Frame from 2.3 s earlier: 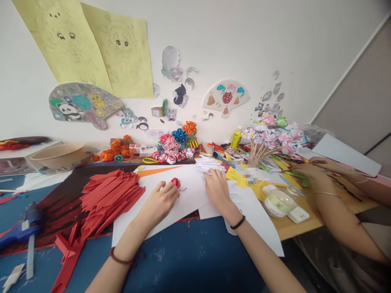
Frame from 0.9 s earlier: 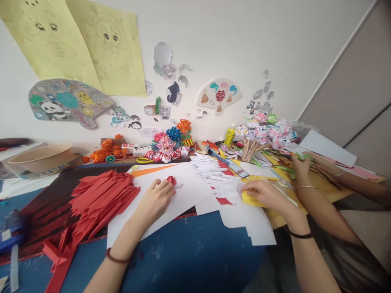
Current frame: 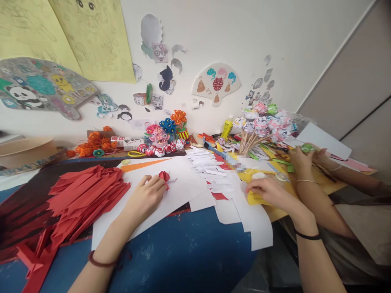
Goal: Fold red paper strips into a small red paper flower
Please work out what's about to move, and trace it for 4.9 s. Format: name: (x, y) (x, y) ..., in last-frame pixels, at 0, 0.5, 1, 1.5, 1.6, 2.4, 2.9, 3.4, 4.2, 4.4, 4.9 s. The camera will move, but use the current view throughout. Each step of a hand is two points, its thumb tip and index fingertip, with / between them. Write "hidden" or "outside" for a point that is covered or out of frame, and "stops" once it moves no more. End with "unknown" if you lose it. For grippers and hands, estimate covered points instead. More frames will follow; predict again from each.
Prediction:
yellow paper card: (254, 188) (255, 188) (253, 188) (254, 189) (253, 188) (253, 190) (246, 180) (250, 182) stops
left hand: (164, 189)/(163, 193) (163, 189)/(164, 192) (163, 189)/(164, 192) (163, 189)/(163, 192) (163, 189)/(163, 192) (167, 190)/(172, 187) (168, 189)/(170, 190) (164, 189)/(167, 191) (161, 186)/(166, 186) stops
right hand: (252, 189)/(247, 194) (252, 189)/(248, 193) (252, 187)/(245, 190) (251, 188)/(245, 190) (251, 188)/(245, 190) (251, 187)/(244, 190) (256, 179)/(251, 177) (240, 173)/(242, 172) (249, 177)/(245, 177) (251, 176)/(245, 176) (246, 173)/(246, 174)

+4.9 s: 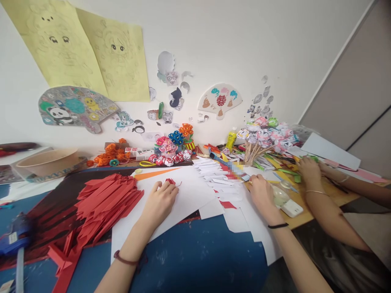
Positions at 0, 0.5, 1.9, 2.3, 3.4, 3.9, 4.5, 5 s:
right hand: (253, 182)/(252, 183) (248, 176)/(245, 169) (241, 176)/(241, 178) (240, 173)/(239, 169) (246, 182)/(243, 164) (245, 182)/(242, 165) (245, 183)/(239, 180) (244, 184)/(238, 173)

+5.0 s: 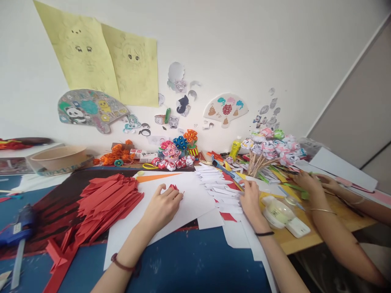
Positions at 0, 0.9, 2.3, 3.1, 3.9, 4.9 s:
right hand: (246, 194)/(240, 182) (250, 184)/(245, 171) (183, 193)/(179, 193) (185, 194)/(181, 196) (184, 199)/(185, 206) (186, 195)/(185, 198)

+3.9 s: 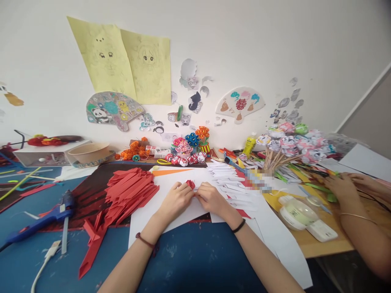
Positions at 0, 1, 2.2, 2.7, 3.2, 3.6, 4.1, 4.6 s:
right hand: (197, 194)/(197, 201) (199, 190)/(198, 193) (198, 190)/(199, 192) (198, 187)/(199, 191) (199, 190)/(197, 190) (198, 191)/(197, 191) (198, 192)/(197, 192) (199, 193)/(198, 196)

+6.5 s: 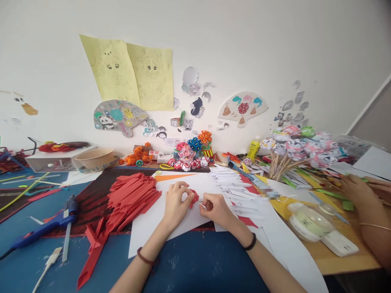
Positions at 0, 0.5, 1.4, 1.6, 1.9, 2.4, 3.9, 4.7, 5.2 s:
left hand: (192, 193)/(193, 197) (194, 195)/(194, 199) (192, 194)/(193, 201) (191, 194)/(192, 197) (199, 205)/(201, 198) (197, 200)/(200, 196) (198, 201)/(201, 198) stops
right hand: (201, 206)/(206, 209) (200, 204)/(203, 208) (200, 209)/(205, 210) (201, 206)/(204, 209) (204, 198)/(203, 201) (204, 195)/(202, 193) (202, 200)/(199, 199) stops

